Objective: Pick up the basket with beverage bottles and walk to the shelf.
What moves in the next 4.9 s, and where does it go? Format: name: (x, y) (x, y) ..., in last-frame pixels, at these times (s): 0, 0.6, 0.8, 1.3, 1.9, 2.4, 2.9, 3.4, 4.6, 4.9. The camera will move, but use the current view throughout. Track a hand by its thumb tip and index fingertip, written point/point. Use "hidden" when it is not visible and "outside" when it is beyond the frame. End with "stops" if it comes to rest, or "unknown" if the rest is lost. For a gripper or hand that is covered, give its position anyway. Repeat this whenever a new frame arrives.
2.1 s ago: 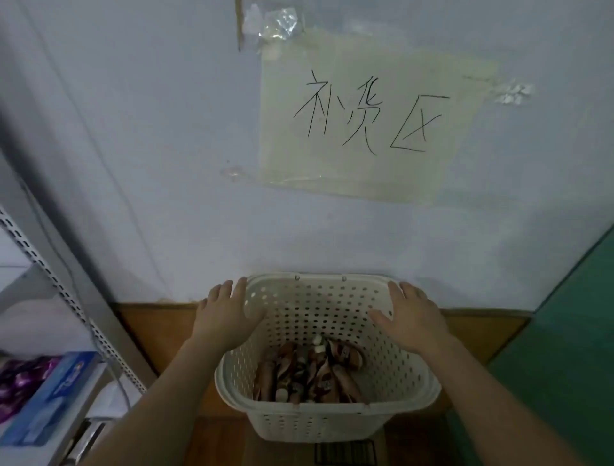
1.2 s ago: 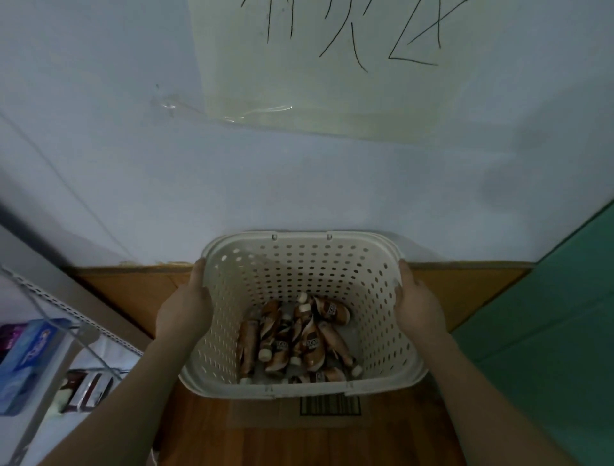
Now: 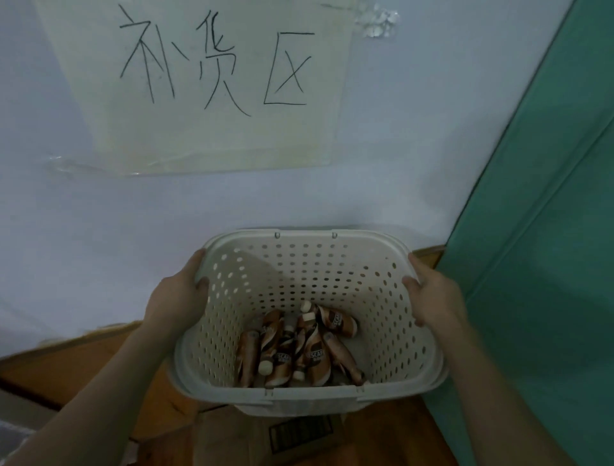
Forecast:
white perforated plastic basket: (307, 322) (387, 385) (420, 448) outside hidden hidden hidden hidden hidden hidden
brown Nescafe coffee bottle: (271, 339) (340, 369) (366, 413) outside outside hidden hidden hidden hidden hidden
brown Nescafe coffee bottle: (316, 354) (373, 425) outside outside hidden hidden hidden hidden hidden hidden
brown Nescafe coffee bottle: (283, 361) (335, 401) (357, 450) outside outside hidden hidden hidden hidden hidden
brown Nescafe coffee bottle: (300, 350) (362, 403) (385, 460) outside outside hidden hidden hidden hidden hidden
left hand: (204, 275)/(201, 247) (320, 276)/(327, 249) (362, 306)/(375, 277) outside unknown
right hand: (408, 276)/(413, 254) (563, 456)/(590, 433) outside unknown

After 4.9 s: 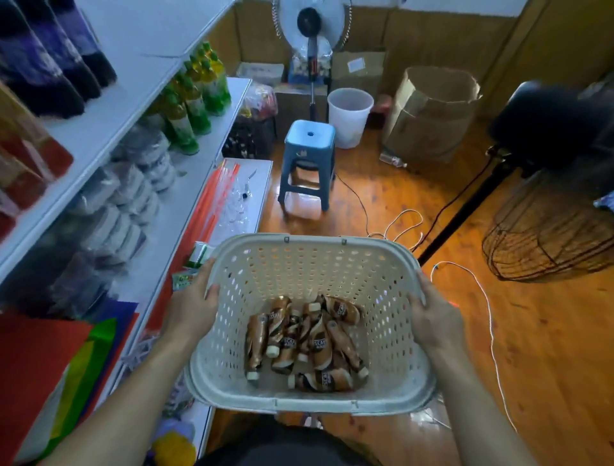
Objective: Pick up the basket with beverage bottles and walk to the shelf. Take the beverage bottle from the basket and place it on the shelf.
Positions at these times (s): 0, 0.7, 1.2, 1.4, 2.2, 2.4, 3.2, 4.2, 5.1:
white perforated plastic basket: (312, 325) (294, 202) (306, 158) (313, 138) (306, 95) (305, 81) (310, 76) stops
brown Nescafe coffee bottle: (277, 323) (274, 228) (283, 195) (290, 173) (291, 132) (291, 119) (295, 110) stops
brown Nescafe coffee bottle: (319, 341) (298, 218) (310, 177) (316, 153) (308, 109) (308, 95) (313, 86) (309, 88) (311, 122)
brown Nescafe coffee bottle: (288, 346) (282, 249) (290, 213) (296, 191) (296, 149) (296, 135) (300, 124) stops
brown Nescafe coffee bottle: (305, 334) (296, 248) (301, 216) (307, 194) (307, 154) (306, 141) (308, 130) stops
left hand: (217, 286)/(212, 259) (227, 178)/(225, 161) (250, 139)/(247, 126) (258, 121)/(254, 108) (262, 88)/(261, 77) (264, 75)/(261, 66) (271, 74)/(270, 62) (290, 78)/(286, 71) (298, 129)/(289, 133)
right hand: (413, 292)/(421, 268) (375, 192)/(382, 179) (370, 154)/(375, 144) (374, 135)/(378, 125) (358, 89)/(363, 85) (356, 77)/(360, 71) (352, 77)/(354, 71) (322, 75)/(332, 78) (309, 125)/(318, 122)

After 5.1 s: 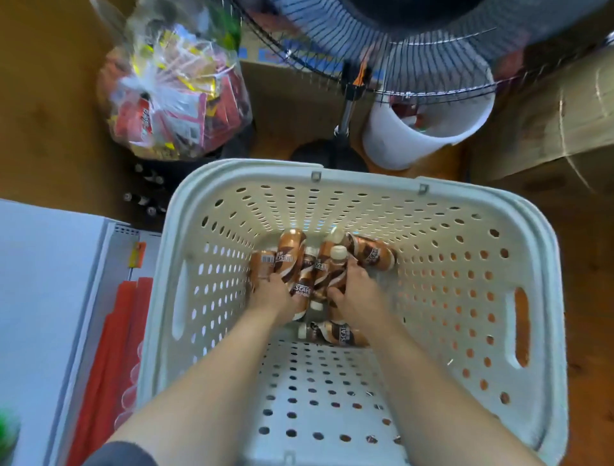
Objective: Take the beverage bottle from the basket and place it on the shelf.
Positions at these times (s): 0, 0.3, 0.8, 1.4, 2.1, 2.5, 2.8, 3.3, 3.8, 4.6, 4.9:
brown Nescafe coffee bottle: (288, 256) (287, 257) (284, 253) (289, 249) (318, 292) (344, 323) (330, 338) hidden hidden hidden hidden
brown Nescafe coffee bottle: (337, 281) (337, 283) (338, 287) (338, 285) (355, 290) (408, 307) (434, 337) hidden hidden hidden hidden
left hand: (299, 296)/(275, 283) (288, 297)/(282, 293) (282, 260)/(287, 246) (306, 241)/(295, 230) (326, 221)/(318, 236) (356, 243)/(344, 247) (327, 245)/(321, 237) unknown
right hand: (330, 289)/(353, 256) (334, 282)/(349, 255) (333, 294)/(343, 267) (329, 289)/(340, 264) (362, 260)/(366, 246) (413, 267)/(405, 233) (436, 298)/(428, 236) unknown

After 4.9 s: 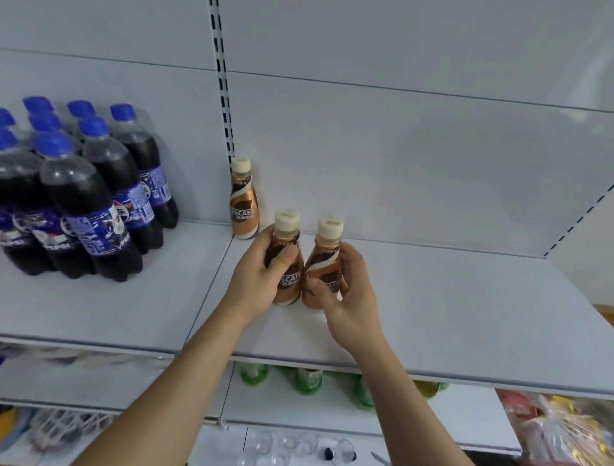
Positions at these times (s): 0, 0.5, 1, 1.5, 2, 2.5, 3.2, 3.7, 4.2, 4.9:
brown Nescafe coffee bottle: (286, 265) (279, 255) (277, 245) (276, 215) (270, 205) (269, 203) (266, 199) (266, 199) (266, 199) hidden
brown Nescafe coffee bottle: (323, 268) (317, 261) (315, 254) (309, 222) (304, 211) (303, 211) (300, 210) (300, 210) (300, 210) hidden
left hand: (295, 245)/(287, 228) (291, 226)/(289, 186) (294, 214)/(305, 199) (289, 190)/(299, 174) (279, 179)/(291, 162) (280, 177)/(290, 160) (282, 186)/(283, 155) (324, 220)/(327, 180) (529, 390)/(541, 320) outside
right hand: (316, 285)/(333, 250) (318, 263)/(344, 207) (323, 238)/(324, 202) (311, 205)/(315, 175) (306, 197)/(309, 168) (306, 194)/(310, 167) (312, 202)/(322, 169) (337, 246)/(370, 207) (518, 419)/(601, 387) outside

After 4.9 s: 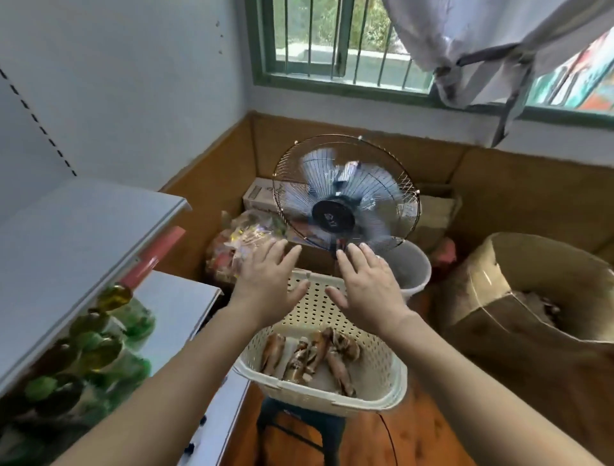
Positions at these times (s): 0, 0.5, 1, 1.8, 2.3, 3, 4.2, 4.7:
brown Nescafe coffee bottle: (297, 361) (297, 361) (297, 361) (297, 361) (298, 357) (294, 345) (305, 332) (306, 302)
brown Nescafe coffee bottle: (318, 351) (318, 351) (318, 351) (318, 351) (312, 349) (311, 336) (322, 326) (327, 302)
left hand: (310, 280)/(296, 247) (311, 305)/(305, 282) (305, 338)/(296, 325) (303, 368)/(293, 353) (305, 366)/(293, 359) (302, 351)/(290, 345) (312, 330)/(307, 323) (307, 292)/(308, 291)
right hand: (326, 287)/(342, 250) (333, 312)/(348, 286) (326, 341)/(338, 327) (319, 372)/(315, 343) (307, 363)/(321, 343) (313, 348)/(318, 337) (322, 318)/(322, 311) (338, 289)/(335, 289)

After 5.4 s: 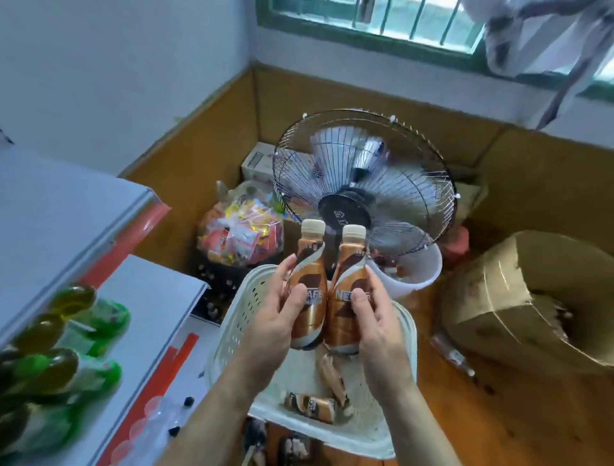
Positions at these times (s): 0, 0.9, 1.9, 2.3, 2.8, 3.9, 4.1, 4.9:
brown Nescafe coffee bottle: (307, 290) outside hidden hidden hidden hidden hidden hidden
brown Nescafe coffee bottle: (348, 293) outside hidden hidden hidden hidden hidden hidden
left hand: (304, 290)/(300, 263) outside unknown
right hand: (352, 290)/(357, 268) outside unknown

